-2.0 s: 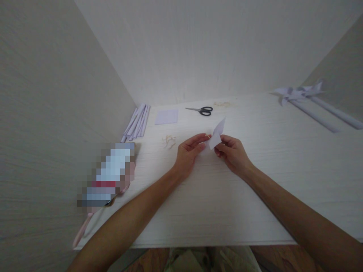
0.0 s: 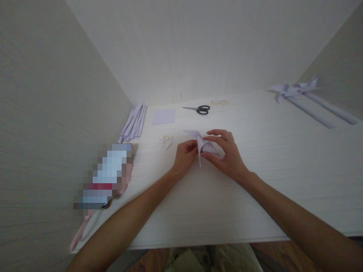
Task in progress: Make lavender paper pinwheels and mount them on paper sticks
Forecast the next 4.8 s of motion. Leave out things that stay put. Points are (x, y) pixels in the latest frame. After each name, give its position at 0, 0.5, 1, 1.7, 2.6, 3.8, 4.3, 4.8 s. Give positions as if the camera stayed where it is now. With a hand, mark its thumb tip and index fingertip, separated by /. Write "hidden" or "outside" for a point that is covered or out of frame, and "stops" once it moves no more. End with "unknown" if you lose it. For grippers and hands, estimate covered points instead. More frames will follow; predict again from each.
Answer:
left hand: (204, 146)/(207, 145) (204, 146)/(209, 145) (205, 149)/(211, 148) (203, 149)/(210, 149) (203, 151)/(209, 154) (203, 151)/(210, 153) (202, 149)/(206, 150) (203, 151)/(205, 155)
right hand: (203, 154)/(203, 140) (207, 148)/(205, 141) (212, 142)/(212, 145) (211, 145)/(208, 146) (211, 144)/(211, 148) (210, 149)/(209, 150) (213, 146)/(212, 146) (211, 150)/(211, 150)

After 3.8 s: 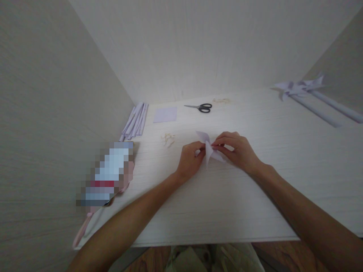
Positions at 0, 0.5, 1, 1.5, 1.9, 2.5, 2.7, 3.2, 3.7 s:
left hand: (206, 149)/(213, 151) (204, 148)/(209, 148) (206, 149)/(208, 154) (207, 149)/(208, 154) (206, 149)/(208, 152) (209, 151)/(211, 154) (210, 151)/(210, 157) (208, 149)/(211, 155) (210, 146)/(206, 156)
right hand: (213, 147)/(212, 149) (217, 144)/(215, 145) (214, 149)/(215, 148) (214, 147)/(216, 150) (213, 149)/(214, 147) (214, 148)/(215, 152) (215, 148)/(216, 153) (220, 139)/(223, 151) (219, 134)/(214, 138)

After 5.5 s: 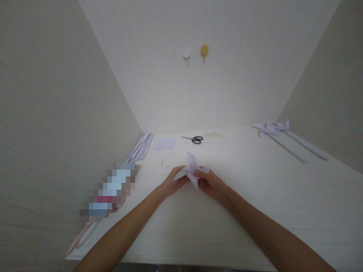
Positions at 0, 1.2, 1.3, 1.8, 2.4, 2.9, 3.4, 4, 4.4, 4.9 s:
lavender paper pinwheel head: (191, 171) (192, 165) (192, 166) (193, 167) (193, 167) (208, 156) (209, 157) (209, 158) (205, 160) (202, 160)
rolled lavender paper stick: hidden hidden hidden hidden (140, 142) (175, 147) (186, 189) (189, 196) (188, 201) (186, 201)
left hand: (190, 171)/(192, 174) (151, 130)/(146, 132) (145, 131)/(141, 133) (145, 139)/(140, 140) (144, 140)/(143, 139) (181, 140)/(181, 143) (195, 171)/(193, 178) (191, 168)/(198, 165) (190, 166)/(195, 172) (193, 168)/(196, 176)
right hand: (192, 173)/(191, 169) (195, 167)/(196, 166) (195, 167)/(196, 165) (194, 166)/(197, 165) (194, 167)/(196, 165) (209, 158)/(208, 158) (210, 158)/(209, 159) (210, 158)/(209, 159) (206, 160)/(205, 162) (203, 161)/(202, 165)

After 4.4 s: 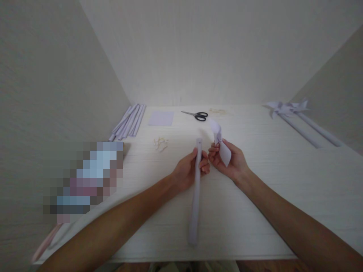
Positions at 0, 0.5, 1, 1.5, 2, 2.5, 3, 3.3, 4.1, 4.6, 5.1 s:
lavender paper pinwheel head: (220, 141) (215, 142) (213, 142) (213, 142) (210, 144) (209, 147) (208, 145) (209, 143) (209, 143) stops
rolled lavender paper stick: (196, 190) (195, 191) (194, 192) (192, 191) (189, 191) stops
left hand: (198, 148)/(206, 156) (202, 151)/(208, 161) (203, 151)/(208, 161) (201, 150)/(207, 162) (204, 151)/(205, 162) (205, 149)/(204, 162) (205, 151)/(205, 162) (202, 152)/(204, 160) (201, 152)/(205, 161) (203, 152)/(205, 162) (206, 153)/(206, 163)
right hand: (221, 141)/(219, 144) (217, 143)/(215, 147) (214, 143)/(213, 146) (214, 144)/(213, 146) (212, 144)/(211, 144) (210, 147)/(211, 145) (211, 147)/(210, 145) (211, 144)/(210, 145) (211, 143)/(210, 145) (211, 145)/(211, 144) (211, 145)/(208, 148)

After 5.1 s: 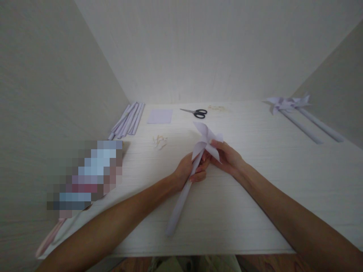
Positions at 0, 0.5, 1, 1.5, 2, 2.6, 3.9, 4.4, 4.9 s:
lavender paper pinwheel head: (206, 143) (206, 144) (206, 145) (206, 145) (206, 146) (206, 146) (187, 127) stops
rolled lavender paper stick: (187, 188) (185, 189) (185, 190) (185, 189) (185, 189) (185, 189) (191, 172) stops
left hand: (205, 150)/(204, 160) (204, 149)/(205, 161) (205, 150)/(206, 162) (206, 149)/(206, 162) (205, 150)/(206, 162) (204, 150)/(205, 162) (187, 137)/(192, 144) (187, 138)/(192, 144) (190, 139)/(192, 143)
right hand: (210, 142)/(207, 145) (208, 144)/(207, 145) (208, 145)/(207, 148) (209, 145)/(207, 148) (208, 146)/(207, 146) (208, 146)/(206, 148) (192, 165)/(199, 170) (192, 164)/(198, 171) (192, 168)/(197, 172)

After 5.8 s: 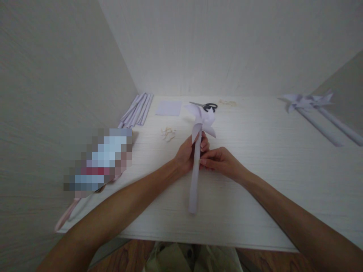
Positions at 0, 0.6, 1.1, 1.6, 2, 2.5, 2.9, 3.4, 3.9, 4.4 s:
right hand: (200, 161)/(200, 168) (199, 163)/(206, 170) (199, 162)/(209, 170) (200, 162)/(208, 170) (199, 161)/(206, 170) (199, 161)/(206, 170) (200, 161)/(206, 170) (200, 159)/(206, 169) (199, 166)/(200, 170) (201, 161)/(204, 167)

